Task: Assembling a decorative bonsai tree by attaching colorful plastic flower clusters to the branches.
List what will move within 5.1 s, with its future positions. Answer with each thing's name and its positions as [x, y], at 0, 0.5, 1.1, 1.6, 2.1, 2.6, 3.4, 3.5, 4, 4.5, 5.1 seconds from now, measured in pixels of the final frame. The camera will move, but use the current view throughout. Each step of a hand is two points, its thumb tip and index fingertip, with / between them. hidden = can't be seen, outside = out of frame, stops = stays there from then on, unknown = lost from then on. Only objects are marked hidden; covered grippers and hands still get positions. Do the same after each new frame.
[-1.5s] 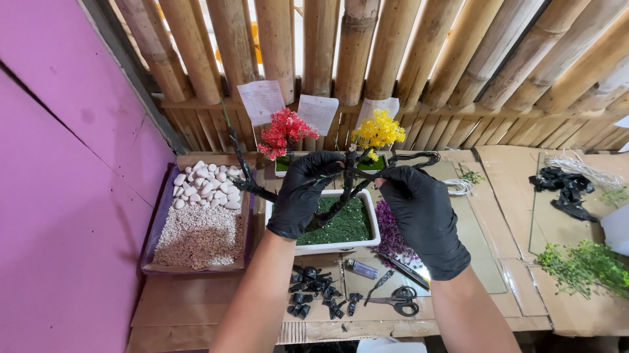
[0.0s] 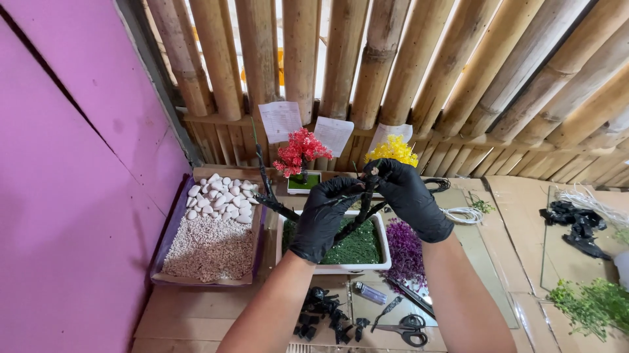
black plastic wrapping strip: [370, 178] [363, 177] [369, 170] hidden hidden hidden [378, 202] [378, 201] [375, 202] [377, 198] [368, 206]
left hand: [366, 190]/[366, 184] [370, 191]/[367, 183] [357, 189]/[361, 177] [364, 197]/[373, 192] [359, 188]/[366, 173] [356, 188]/[364, 177] [364, 182]/[369, 178] [364, 181]/[370, 176] [357, 177]/[366, 177] [370, 181]/[373, 178] [369, 207]/[365, 203]
right hand: [364, 173]/[364, 174] [348, 173]/[350, 170] [364, 125]/[366, 147] [349, 178]/[373, 162] [353, 175]/[358, 178] [340, 188]/[350, 186] [389, 231]/[381, 224] [387, 227]/[381, 217] [383, 194]/[374, 209] [381, 205]/[381, 209] [366, 204]/[365, 212]

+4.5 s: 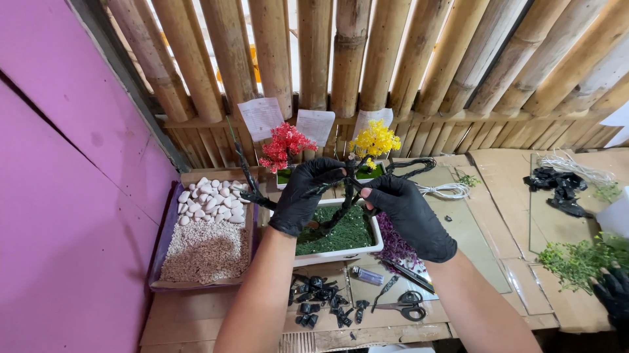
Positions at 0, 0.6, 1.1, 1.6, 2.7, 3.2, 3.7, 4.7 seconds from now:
black plastic wrapping strip: [356, 184] [347, 194] [348, 195] [356, 191] [351, 154] [351, 162] [357, 162] [358, 193]
left hand: [347, 169]/[350, 166] [348, 194]/[344, 191] [351, 185]/[342, 184] [339, 182]/[334, 174] [352, 154]/[350, 153] [342, 135]/[348, 125] [350, 182]/[343, 166] [352, 181]/[346, 168]
right hand: [360, 191]/[361, 195] [346, 192]/[346, 200] [341, 195]/[342, 198] [365, 192]/[366, 188] [348, 146]/[340, 156] [349, 156]/[347, 154] [361, 151]/[362, 149] [361, 205]/[365, 202]

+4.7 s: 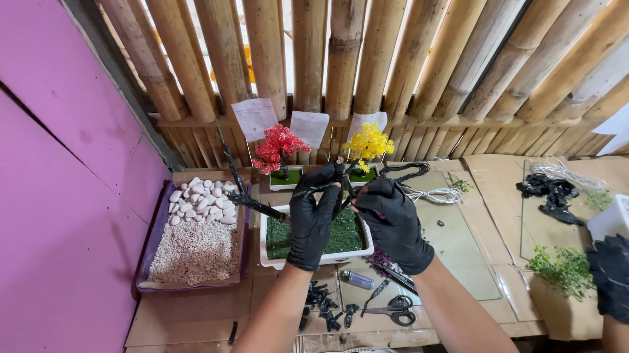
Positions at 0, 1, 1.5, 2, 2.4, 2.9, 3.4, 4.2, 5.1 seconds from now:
black plastic wrapping strip: [349, 193] [346, 192] [341, 181] [341, 167] [334, 162] [335, 156] [335, 153] [328, 147] [351, 172]
left hand: [343, 181]/[337, 168] [358, 202]/[352, 200] [332, 185]/[325, 172] [337, 198]/[349, 182] [305, 174]/[312, 161] [339, 157]/[336, 161] [342, 154]/[342, 159] [319, 132]/[324, 137] [323, 152]/[331, 157]
right hand: [352, 205]/[355, 203] [339, 186]/[340, 187] [340, 179]/[341, 180] [343, 166]/[342, 158] [331, 157]/[332, 154] [330, 153]/[328, 146] [326, 153]/[322, 144] [330, 158]/[328, 152] [363, 183]/[358, 182]

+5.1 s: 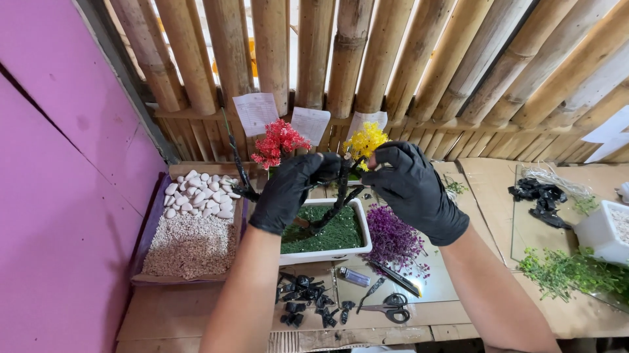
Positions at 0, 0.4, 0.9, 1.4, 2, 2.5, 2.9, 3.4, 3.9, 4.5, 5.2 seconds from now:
black plastic wrapping strip: [357, 171] [356, 190] [363, 184] [353, 183] [345, 161] [340, 148] [344, 146] [350, 163] [358, 169] [353, 174] [348, 161]
left hand: [330, 149]/[338, 155] [349, 197]/[352, 188] [362, 185]/[365, 187] [357, 192]/[351, 191] [334, 179]/[334, 166] [340, 151]/[340, 155] [344, 139]/[344, 141] [344, 155]/[345, 162] [347, 162]/[347, 163] [350, 160]/[354, 160] [343, 162]/[343, 168]
right hand: [369, 181]/[364, 181] [365, 191]/[360, 189] [374, 187]/[371, 185] [354, 176]/[354, 177] [338, 153]/[341, 151] [336, 139]/[337, 131] [343, 158]/[340, 150] [350, 167]/[350, 160] [363, 177]/[361, 178] [358, 171]/[355, 171] [348, 158]/[348, 156]

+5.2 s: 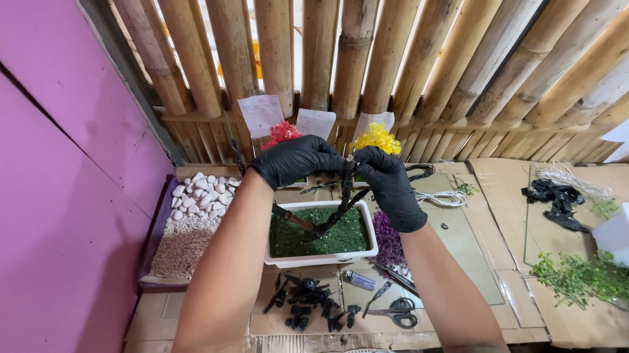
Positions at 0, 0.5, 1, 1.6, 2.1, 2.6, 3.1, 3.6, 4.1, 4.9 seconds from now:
purple lighter: [359, 279] [359, 279] [359, 279] [359, 279] [359, 279] [359, 279] [368, 258] [379, 235] [376, 200] [376, 194]
black plastic wrapping strip: [353, 165] [350, 154] [350, 150] [352, 167] [360, 176] [358, 176] [349, 170] stops
left hand: [347, 166]/[347, 172] [350, 161]/[348, 166] [352, 150]/[353, 150] [352, 154]/[349, 163] [352, 158]/[355, 165] [353, 166]/[357, 172] [357, 164]/[365, 146] [352, 167]/[360, 145] [355, 166]/[360, 139] [354, 164]/[360, 139]
right hand: [353, 161]/[352, 160] [349, 155]/[351, 148] [351, 149]/[350, 146] [348, 176]/[350, 166] [364, 184]/[362, 182] [368, 278]/[371, 286] [359, 286]/[353, 271] [381, 222]/[373, 237] [375, 185]/[375, 189] [363, 189]/[370, 186]

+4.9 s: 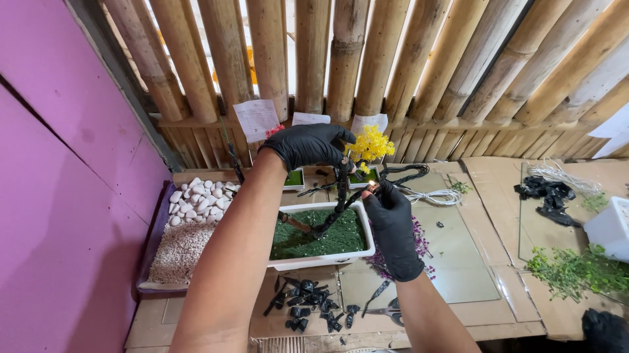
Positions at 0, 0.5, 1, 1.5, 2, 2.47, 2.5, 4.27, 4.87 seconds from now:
purple lighter: [372, 193] [365, 192] [365, 189] [378, 173] [371, 170] [371, 202] [372, 200] [365, 202] [373, 273]
left hand: [351, 165]/[356, 141] [354, 163]/[357, 138] [350, 162]/[356, 139] [348, 161]/[356, 140] [345, 158]/[354, 138] [351, 165]/[358, 140] [352, 166]/[359, 139] [273, 319]/[270, 311] [274, 320]/[272, 308]
right hand: [360, 189]/[367, 186] [353, 194]/[359, 191] [355, 187]/[360, 185] [372, 174]/[369, 170] [362, 167]/[364, 168] [384, 183]/[377, 181] [381, 179]/[374, 178] [373, 186]/[371, 178] [371, 285]/[367, 261]

